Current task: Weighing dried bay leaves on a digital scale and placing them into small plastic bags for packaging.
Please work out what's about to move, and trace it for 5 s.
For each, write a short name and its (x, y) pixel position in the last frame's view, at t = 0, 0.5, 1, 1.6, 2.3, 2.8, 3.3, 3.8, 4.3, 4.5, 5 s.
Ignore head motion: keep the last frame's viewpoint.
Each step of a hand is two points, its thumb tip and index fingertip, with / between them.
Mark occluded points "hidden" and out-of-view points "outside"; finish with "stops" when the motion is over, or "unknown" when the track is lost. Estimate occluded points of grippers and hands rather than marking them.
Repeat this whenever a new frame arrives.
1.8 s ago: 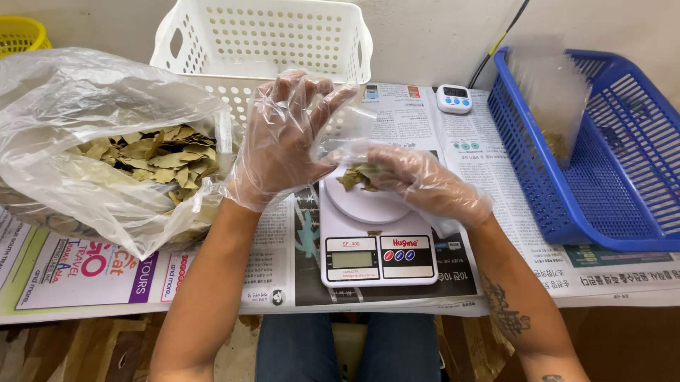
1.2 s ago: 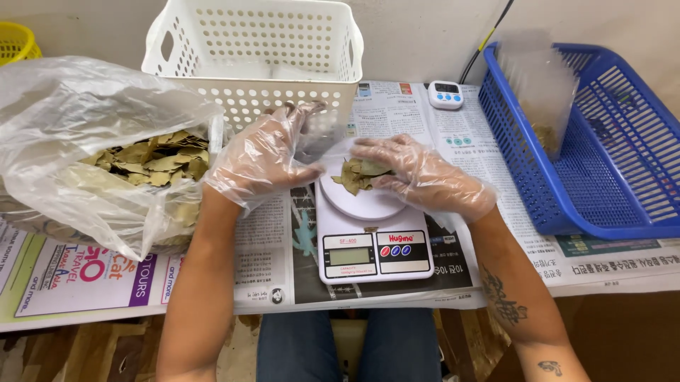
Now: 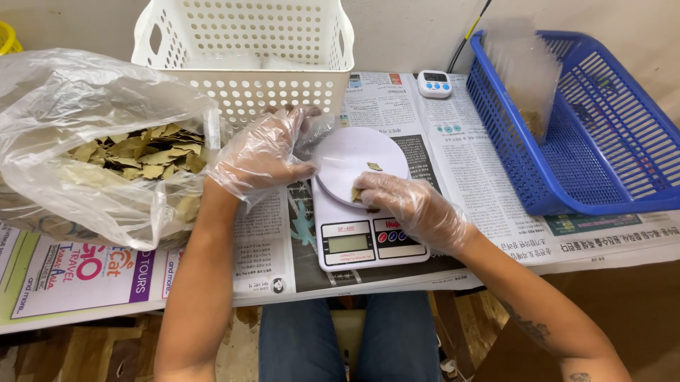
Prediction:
small clear plastic bag: (321, 138) (331, 141) (338, 139) (337, 140) (329, 134) (333, 140) (340, 142) (339, 142) (346, 141) (339, 143) (344, 147)
bunch of dried bay leaves: (363, 195) (396, 134) (359, 127) (348, 145) (324, 145) (327, 149) (331, 154) (332, 150) (336, 152) (328, 154) (332, 158)
left hand: (322, 174)/(316, 119) (334, 182)/(318, 121) (347, 170)/(319, 109) (347, 172)/(324, 111) (342, 163)/(315, 105) (337, 167)/(318, 119) (344, 174)/(327, 119) (347, 171)/(327, 115) (346, 174)/(341, 109) (341, 168)/(330, 101) (349, 175)/(337, 110)
right hand: (373, 193)/(357, 195) (392, 126)/(398, 116) (355, 119)/(367, 112) (355, 134)/(358, 136) (375, 188)/(353, 172) (359, 209)/(345, 201) (377, 127)/(384, 120) (353, 137)/(349, 125) (353, 133)/(346, 131) (380, 145)/(376, 146) (386, 190)/(384, 191)

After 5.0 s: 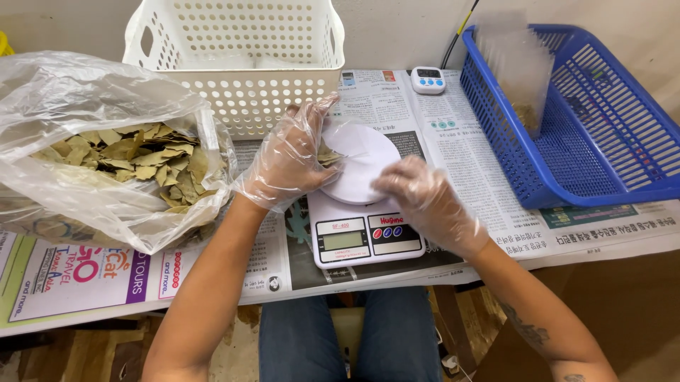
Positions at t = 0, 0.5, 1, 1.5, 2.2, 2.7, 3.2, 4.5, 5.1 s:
small clear plastic bag: (340, 145) (339, 142) (349, 131) (346, 126) (347, 126) (345, 131) (344, 128) (343, 130) (347, 122)
bunch of dried bay leaves: (328, 157) (330, 153) (350, 143) (341, 134) (339, 133) (335, 133) (336, 129) (335, 128) (344, 115)
left hand: (346, 173)/(332, 109) (343, 169)/(336, 90) (342, 158)/(333, 106) (346, 160)/(342, 118) (349, 154)/(345, 126) (355, 160)/(354, 138) (358, 153)/(355, 127) (358, 155)/(357, 140) (336, 112)/(343, 101)
right hand: (383, 188)/(381, 188) (356, 119)/(361, 126) (367, 116)/(353, 107) (351, 122)/(338, 111) (348, 117)/(348, 114) (331, 144)/(339, 139) (336, 127)/(331, 113) (347, 114)/(338, 110) (364, 113)/(347, 106)

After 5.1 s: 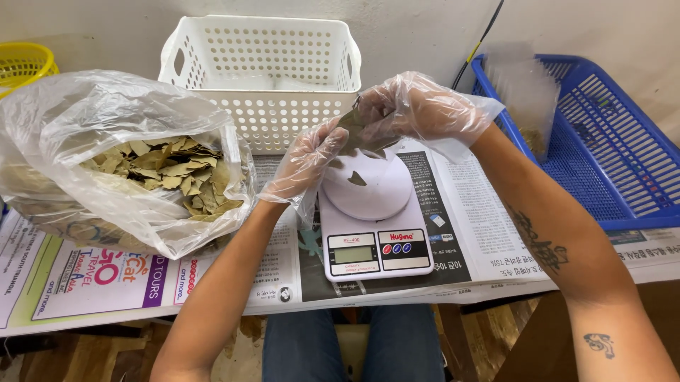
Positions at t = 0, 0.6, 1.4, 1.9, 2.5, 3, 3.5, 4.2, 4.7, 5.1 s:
small clear plastic bag: (361, 140) (360, 141) (363, 142) (362, 145) (362, 151) (363, 156) (358, 143) (359, 132) (361, 133) (364, 142)
bunch of dried bay leaves: (358, 134) (355, 140) (360, 144) (358, 150) (361, 156) (361, 161) (355, 150) (358, 140) (360, 142) (362, 153)
left hand: (351, 131)/(357, 121) (346, 133)/(357, 110) (344, 134)/(358, 117) (359, 132)/(367, 107) (355, 138)/(360, 113) (366, 164)/(360, 110) (352, 152)/(346, 112) (353, 138)/(346, 126) (361, 151)/(353, 136) (354, 147)/(346, 141)
right hand: (377, 133)/(361, 126) (372, 143)/(366, 128) (378, 128)/(365, 131) (354, 136)/(362, 137) (355, 129)/(358, 128) (378, 143)/(369, 137) (380, 126)/(375, 120) (378, 129)/(392, 83) (377, 149)/(384, 120) (377, 145)/(382, 117)

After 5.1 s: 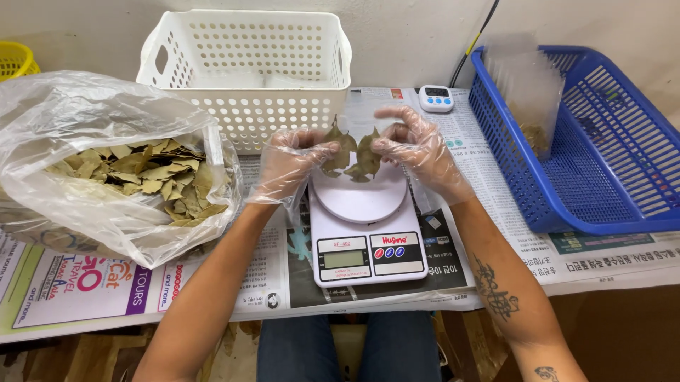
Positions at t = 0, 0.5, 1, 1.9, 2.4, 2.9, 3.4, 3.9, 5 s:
small clear plastic bag: (354, 141) (357, 148) (361, 146) (350, 139) (350, 152) (356, 167) stops
bunch of dried bay leaves: (352, 153) (356, 159) (359, 156) (350, 149) (350, 161) (357, 180) stops
left hand: (343, 147)/(336, 141) (345, 148)/(334, 143) (349, 145)/(340, 144) (332, 139)/(328, 141) (329, 138)/(334, 145) (334, 162)/(316, 169) (313, 148)/(299, 154) (310, 145)/(305, 144) (320, 141)/(322, 143)
right hand: (367, 145)/(373, 114) (399, 185)/(396, 186) (375, 277)/(375, 257) (385, 115)/(384, 105) (382, 139)/(391, 112) (385, 155)/(387, 127) (386, 147)/(391, 147) (388, 147)/(388, 148) (418, 139)/(400, 131)

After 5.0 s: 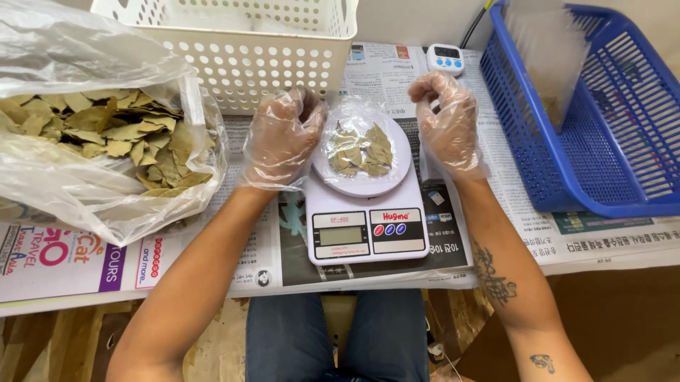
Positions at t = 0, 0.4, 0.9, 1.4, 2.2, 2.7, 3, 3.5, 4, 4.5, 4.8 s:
small clear plastic bag: (359, 138) (359, 138) (361, 140) (355, 136) (362, 105) (364, 100) (357, 99) (365, 104) stops
bunch of dried bay leaves: (360, 151) (360, 151) (361, 152) (353, 148) (360, 117) (362, 112) (354, 113) (360, 120) stops
left hand: (320, 101)/(322, 104) (298, 100)/(321, 92) (338, 110)/(313, 112) (345, 103)/(339, 100) (370, 130)/(360, 107) (358, 130)/(357, 104) (359, 129)/(355, 115) (363, 133)/(363, 119) (365, 134)/(356, 132) (362, 129)/(363, 115) (364, 129)/(365, 112)
right hand: (431, 105)/(413, 95) (443, 100)/(422, 101) (415, 101)/(406, 96) (378, 109)/(399, 76) (400, 88)/(414, 51) (420, 3)/(415, 23) (403, 22)/(384, 16) (369, 110)/(368, 101) (352, 83)/(350, 88) (380, 97)/(360, 88) (383, 124)/(370, 106)

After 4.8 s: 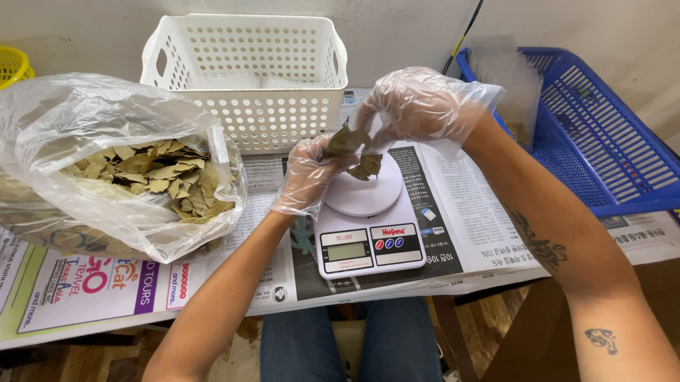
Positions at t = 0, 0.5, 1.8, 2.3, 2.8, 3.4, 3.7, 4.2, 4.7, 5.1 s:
small clear plastic bag: (355, 141) (357, 141) (357, 141) (361, 133) (360, 134) (363, 135) (386, 134) (563, 76) (543, 119) (519, 120)
bunch of dried bay leaves: (353, 149) (354, 151) (355, 148) (360, 141) (357, 143) (361, 144) (384, 141) (561, 84) (541, 130) (516, 138)
left hand: (356, 160)/(355, 145) (359, 160)/(359, 147) (358, 159)/(353, 151) (350, 147)/(359, 133) (350, 148)/(357, 139) (348, 130)/(349, 133) (388, 154)/(384, 137) (560, 94)/(556, 91) (545, 106)/(539, 96) (521, 108)/(518, 83)
right hand: (372, 154)/(359, 140) (374, 131)/(367, 136) (362, 127)/(353, 127) (371, 104)/(382, 109) (376, 126)/(387, 122) (362, 140)/(382, 88) (390, 154)/(400, 141) (560, 106)/(578, 72) (544, 139)/(553, 119) (510, 166)/(531, 125)

